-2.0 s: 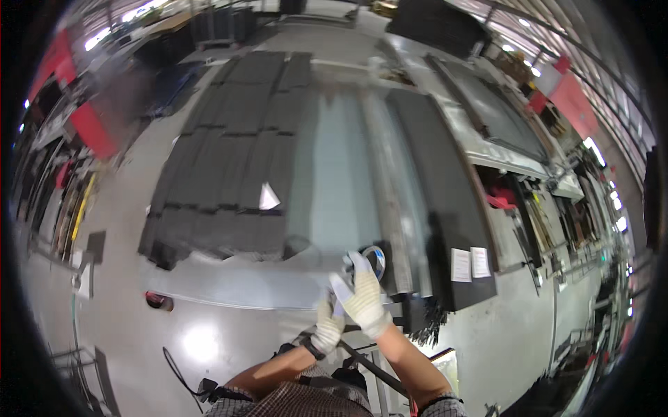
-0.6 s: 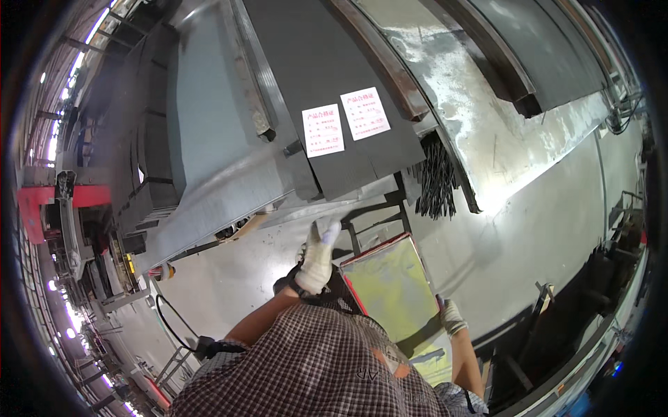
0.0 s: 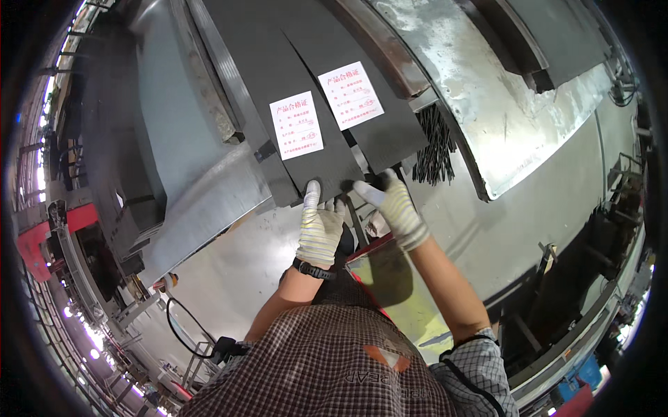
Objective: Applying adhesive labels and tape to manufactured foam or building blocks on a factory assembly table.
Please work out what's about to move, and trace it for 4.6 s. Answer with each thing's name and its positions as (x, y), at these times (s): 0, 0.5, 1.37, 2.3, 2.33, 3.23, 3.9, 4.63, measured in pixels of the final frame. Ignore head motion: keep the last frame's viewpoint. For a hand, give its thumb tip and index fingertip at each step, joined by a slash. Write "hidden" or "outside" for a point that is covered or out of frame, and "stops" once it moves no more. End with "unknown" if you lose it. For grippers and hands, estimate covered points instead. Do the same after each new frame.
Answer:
thin black tape roll: (384, 181) (405, 189) (435, 226) (349, 266) (359, 259) (405, 195) (428, 205) (372, 262)
bundle of dark gray strips: (271, 73) (299, 111) (330, 164) (330, 164) (330, 164) (337, 185) (320, 186) (320, 186)
white label with red print: (296, 125) (325, 167) (346, 237) (346, 237) (346, 237) (400, 314) (409, 315) hidden
left hand: (313, 184)/(316, 180) (343, 212)/(345, 196) (346, 281)/(339, 283) (359, 262)/(354, 245) (358, 253)/(353, 237) (373, 232)/(365, 216) (366, 235)/(361, 222) (360, 261)/(354, 254)
right hand: (360, 184)/(366, 170) (384, 199)/(388, 182) (411, 264)/(413, 245) (353, 289)/(356, 255) (353, 297)/(343, 267) (382, 216)/(408, 208) (416, 218)/(418, 203) (345, 269)/(370, 220)

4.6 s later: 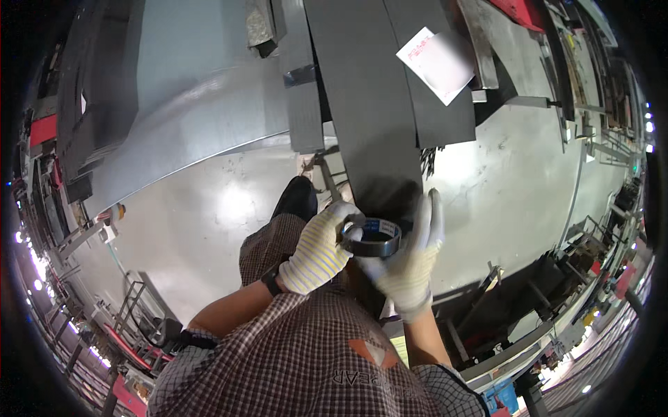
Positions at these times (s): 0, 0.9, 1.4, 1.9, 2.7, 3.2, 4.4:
thin black tape roll: (369, 237) (434, 209) (380, 251) (439, 192) (424, 219) (425, 175) (435, 209)
bundle of dark gray strips: (371, 130) (372, 154) (375, 149) (375, 149) (371, 154) (373, 151) (392, 267)
left hand: (358, 233)/(350, 224) (385, 235)/(364, 186) (344, 275)/(331, 271) (368, 190)/(371, 176) (373, 225)/(368, 199) (379, 183)/(367, 159) (350, 231)/(351, 225)
right hand: (356, 240)/(404, 192) (411, 197)/(432, 208) (393, 277)/(392, 260) (386, 233)/(442, 189) (397, 233)/(396, 215) (407, 186)/(416, 174) (419, 219)/(427, 205)

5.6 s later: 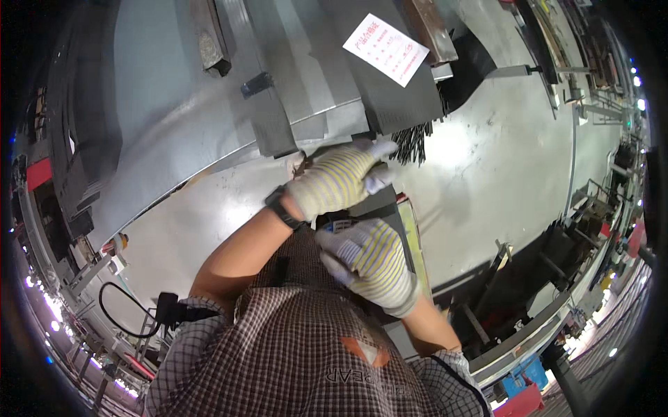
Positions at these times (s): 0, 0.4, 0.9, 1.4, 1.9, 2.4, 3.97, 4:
thin black tape roll: (339, 227) (422, 179) (419, 292) (344, 263) (127, 120) (458, 6) (397, 126) (400, 135)
bundle of dark gray strips: (384, 281) (382, 267) (353, 278) (213, 112) (96, 72) (96, 97) stops
bundle of dark gray strips: (386, 57) (386, 57) (386, 57) (386, 57) (386, 57) (386, 57) (315, 24) (315, 33)
white label with red print: (386, 50) (386, 50) (386, 50) (386, 50) (386, 50) (386, 50) (329, 81) (332, 92)
long rusty metal bar: (431, 31) (431, 31) (431, 31) (431, 31) (431, 31) outside outside outside
left hand: (377, 178)/(381, 158) (385, 184)/(382, 158) (296, 248)/(318, 217) (266, 244)/(282, 231) (201, 191)/(221, 179) (254, 47)/(212, 41) (324, 135)/(328, 134) (328, 140)/(329, 139)
right hand: (334, 264)/(331, 239) (416, 176)/(417, 176) (396, 331)/(411, 282) (308, 296)/(324, 257) (110, 159)/(121, 123) (382, 8)/outside (376, 114)/(379, 116) (373, 122)/(380, 125)

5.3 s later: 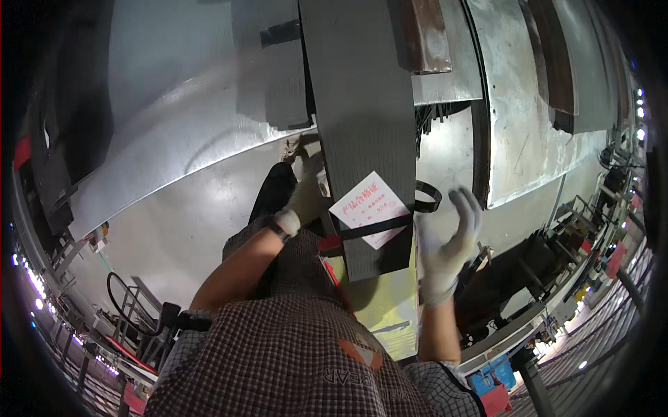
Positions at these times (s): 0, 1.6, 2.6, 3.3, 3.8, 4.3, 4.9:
thin black tape roll: (424, 197) (363, 319) (215, 223) hidden hidden hidden hidden
thick black tape roll: hidden hidden (171, 136) (171, 136) (179, 118) (165, 184) (194, 377)
bundle of dark gray strips: (365, 115) (370, 94) hidden hidden hidden (364, 151) (364, 151)
white label with red print: (371, 210) (373, 193) hidden hidden hidden hidden (377, 212)
left hand: (339, 198)/(342, 191) (377, 311)/(385, 318) (207, 224)/(211, 222) (164, 113)/(160, 107) (181, 121)/(177, 112) (168, 189)/(165, 183) (202, 365)/(197, 360)
right hand: (397, 221)/(445, 193) (350, 228)/(412, 192) unknown

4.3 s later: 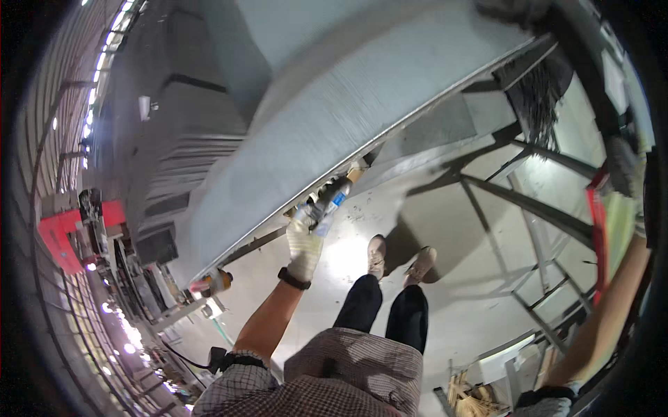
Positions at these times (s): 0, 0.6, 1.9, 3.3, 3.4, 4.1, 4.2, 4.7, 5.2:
thick black tape roll: (330, 200) outside hidden hidden hidden hidden hidden hidden hidden
left hand: (328, 217)/(324, 209) outside outside unknown

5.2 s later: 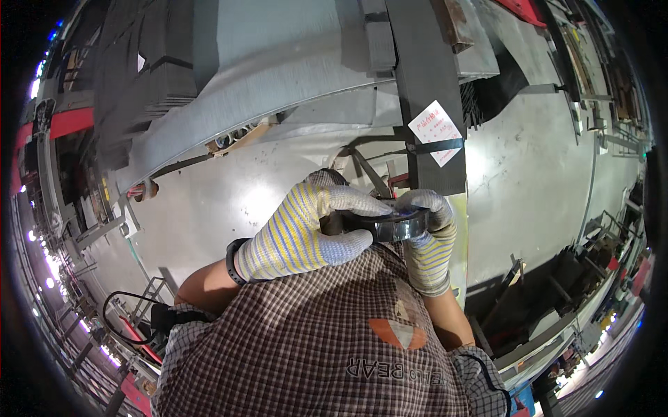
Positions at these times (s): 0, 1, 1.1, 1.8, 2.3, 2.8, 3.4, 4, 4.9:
thick black tape roll: (386, 221) (391, 203) (391, 203) (394, 203) (393, 198) (397, 200) (383, 193) (383, 193) (410, 196)
left hand: (364, 244)/(383, 210) (369, 228)/(383, 190) (370, 228)/(382, 189) (370, 234)/(376, 197) (365, 228)/(381, 186) (363, 225)/(378, 189) (360, 219)/(369, 187) (354, 216)/(371, 186) (360, 222)/(370, 189)
right hand: (405, 221)/(411, 205) (408, 202)/(409, 181) (408, 201)/(413, 180) (416, 198)/(422, 180) (412, 193)/(416, 175) (416, 190)/(405, 169) (390, 209)/(412, 177) (401, 213)/(418, 177) (427, 208)/(419, 171)

